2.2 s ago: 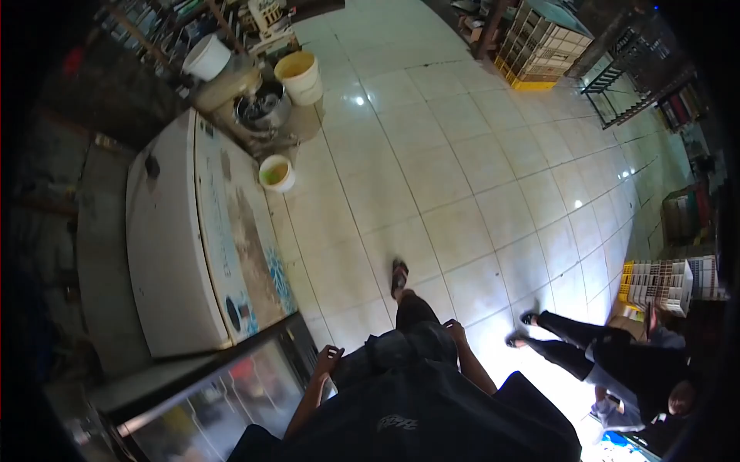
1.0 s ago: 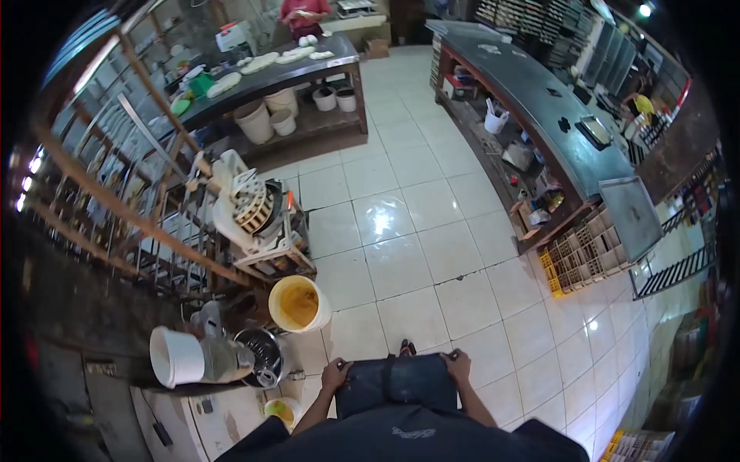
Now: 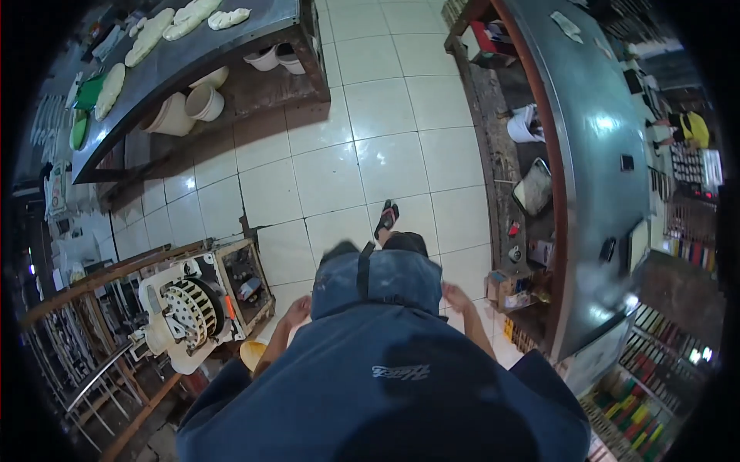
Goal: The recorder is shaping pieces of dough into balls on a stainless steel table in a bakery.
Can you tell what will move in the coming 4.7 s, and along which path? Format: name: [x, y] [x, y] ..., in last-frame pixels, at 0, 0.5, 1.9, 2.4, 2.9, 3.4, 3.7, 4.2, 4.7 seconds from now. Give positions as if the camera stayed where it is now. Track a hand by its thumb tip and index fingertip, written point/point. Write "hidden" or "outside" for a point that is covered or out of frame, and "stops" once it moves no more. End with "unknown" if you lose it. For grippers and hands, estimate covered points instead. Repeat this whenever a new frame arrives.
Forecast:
left hand: [310, 306]/[312, 302] [316, 129]/[317, 125] outside outside outside outside outside [150, 11]/[152, 14] [133, 28]/[135, 30]
right hand: [437, 293]/[432, 288] [464, 128]/[465, 129] outside outside outside outside outside [161, 1]/[162, 1] [169, 2]/[171, 1]

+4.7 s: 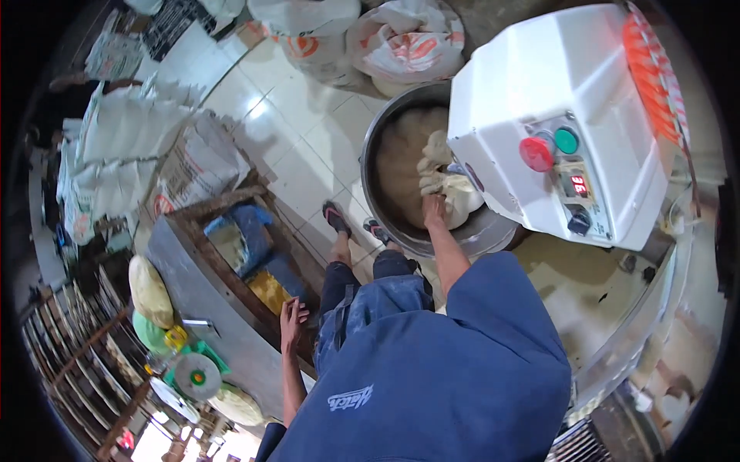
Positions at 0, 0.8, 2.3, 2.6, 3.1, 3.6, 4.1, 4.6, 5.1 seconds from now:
dough piece: hidden hidden [314, 437] [323, 442] [339, 429] [332, 431] [336, 436] [350, 421] [348, 427]
dough piece: hidden hidden hidden [314, 432] [271, 423] [259, 380] [268, 371] [267, 355] [269, 364]
left hand: [296, 301]/[297, 297] [296, 138]/[296, 139] [318, 432]/[320, 423] [330, 438]/[333, 432] [339, 412]/[344, 422] [319, 418]/[327, 418] [332, 429]/[333, 431] [355, 420]/[359, 414] [346, 415]/[344, 419]
right hand: [427, 199]/[430, 198] [554, 185]/[565, 175] [318, 424]/[318, 426] [303, 428]/[298, 424] [271, 415]/[267, 415] [257, 376]/[252, 368] [262, 368]/[255, 360] [254, 352]/[256, 342] [259, 359]/[252, 357]

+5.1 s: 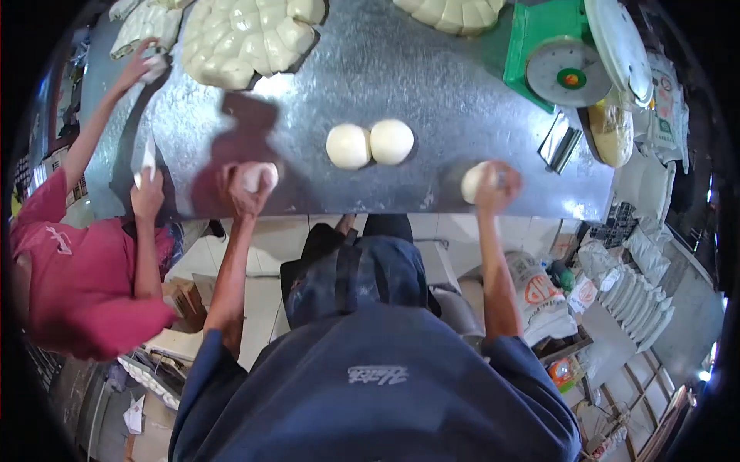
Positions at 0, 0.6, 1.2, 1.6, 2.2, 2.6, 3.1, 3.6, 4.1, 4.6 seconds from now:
round dough ball: [348, 147] [348, 147] [348, 147] [348, 147] [342, 121] [337, 102] stops
round dough ball: [391, 141] [391, 141] [391, 141] [391, 141] [386, 113] [381, 101] stops
dough piece: [259, 178] [296, 161] [295, 170] [309, 210] [359, 158] [348, 140] stops
dough piece: [478, 184] [430, 162] [433, 176] [422, 203] [392, 156] [391, 137] stops
dough piece: hidden hidden hidden hidden hidden [294, 19] [272, 124] [250, 146] [247, 112] [260, 164]
dough piece: hidden hidden hidden hidden hidden hidden hidden [404, 70] [461, 97] [472, 152]
left hand: [267, 157]/[258, 146] [305, 154]/[293, 140] [297, 164]/[281, 148] [330, 202]/[299, 179] [350, 129]/[321, 123] [300, 94]/[272, 97] [268, 119]/[257, 114] [284, 152]/[250, 141] [247, 103]/[242, 107] [261, 156]/[240, 149]
right hand: [485, 160]/[496, 158] [423, 158]/[436, 147] [452, 164]/[458, 155] [412, 202]/[436, 181] [393, 119]/[401, 107] [295, 35]/[301, 15] [361, 30]/[366, 12] [421, 83]/[420, 72] [457, 105]/[466, 109] [481, 151]/[495, 146]

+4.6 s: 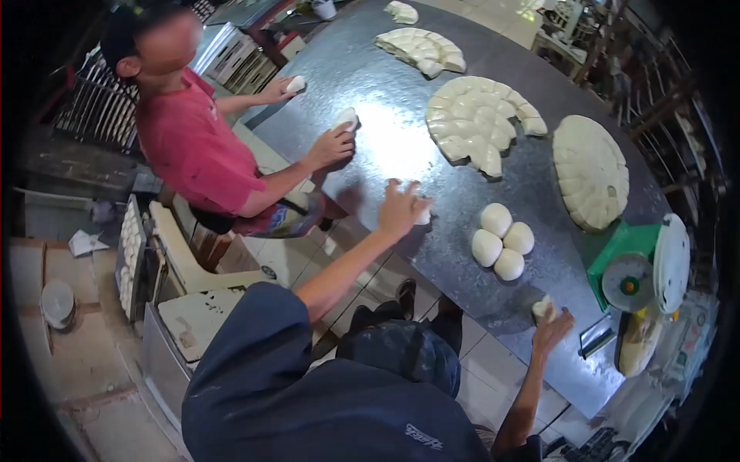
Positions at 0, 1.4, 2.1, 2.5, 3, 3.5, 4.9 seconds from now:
dough piece: [421, 214] [415, 227] [448, 223] [438, 258] [477, 278] stops
dough piece: [542, 308] [530, 335] [525, 290] [496, 311] [498, 293] stops
dough piece: hidden hidden hidden hidden hidden [510, 143] [432, 220]
left hand: [426, 209]/[415, 193] [427, 220]/[427, 207] [451, 233]/[451, 217] [446, 263]/[439, 232] [467, 278]/[467, 251] [490, 184]/[470, 181] [436, 213]/[427, 209]
right hand: [548, 312]/[557, 314] [536, 324]/[544, 329] [523, 290]/[532, 288] [490, 308]/[514, 302] [525, 263]/[536, 263] [506, 160]/[513, 149] [538, 287]/[538, 293]

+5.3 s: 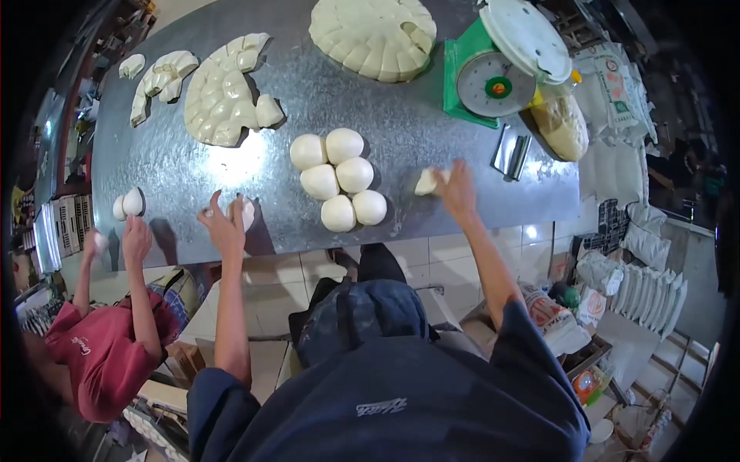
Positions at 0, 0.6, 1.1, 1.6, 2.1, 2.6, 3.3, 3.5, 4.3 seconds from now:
dough piece: [243, 214] [265, 235] [239, 204] [228, 207] [281, 240] [267, 180] [294, 122] [294, 122] hidden
dough piece: [429, 181] [422, 196] [433, 164] [465, 187] [421, 230] [394, 150] [326, 107] [326, 107] hidden
bunch of dough balls: hidden hidden hidden hidden hidden [339, 181] [341, 176] [341, 163] [236, 348]
left hand: [242, 205]/[234, 202] [262, 234]/[262, 236] [249, 206]/[239, 203] [237, 198]/[221, 200] [295, 227]/[280, 215] [291, 182]/[258, 175] [314, 175]/[288, 179] [317, 149]/[293, 146] [207, 371]/[202, 354]
right hand: [433, 179]/[439, 177] [421, 206]/[429, 204] [431, 156]/[436, 156] [463, 170]/[484, 172] [411, 222]/[416, 202] [380, 166]/[405, 140] [368, 177]/[387, 159] [356, 141]/[375, 115] [208, 310]/[213, 317]

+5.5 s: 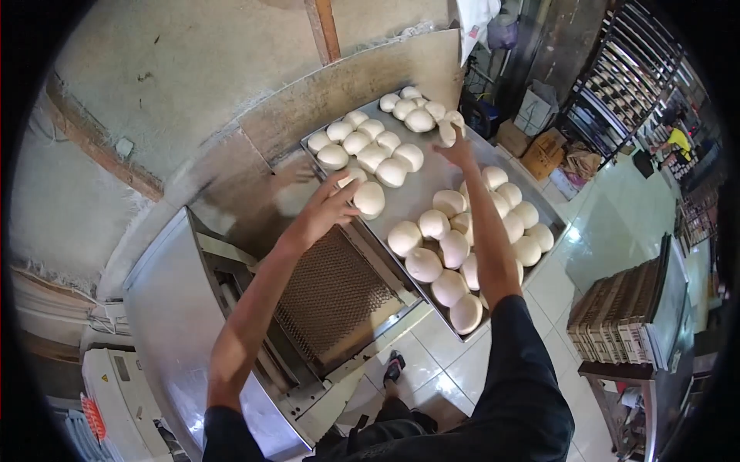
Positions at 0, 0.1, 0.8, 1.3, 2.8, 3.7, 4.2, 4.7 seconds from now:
left hand: [350, 188]/[350, 180] [295, 226]/[301, 203] outside outside outside outside outside outside
right hand: [433, 143]/[447, 130] [418, 154]/[423, 139] [359, 374]/[363, 370] outside outside outside outside outside

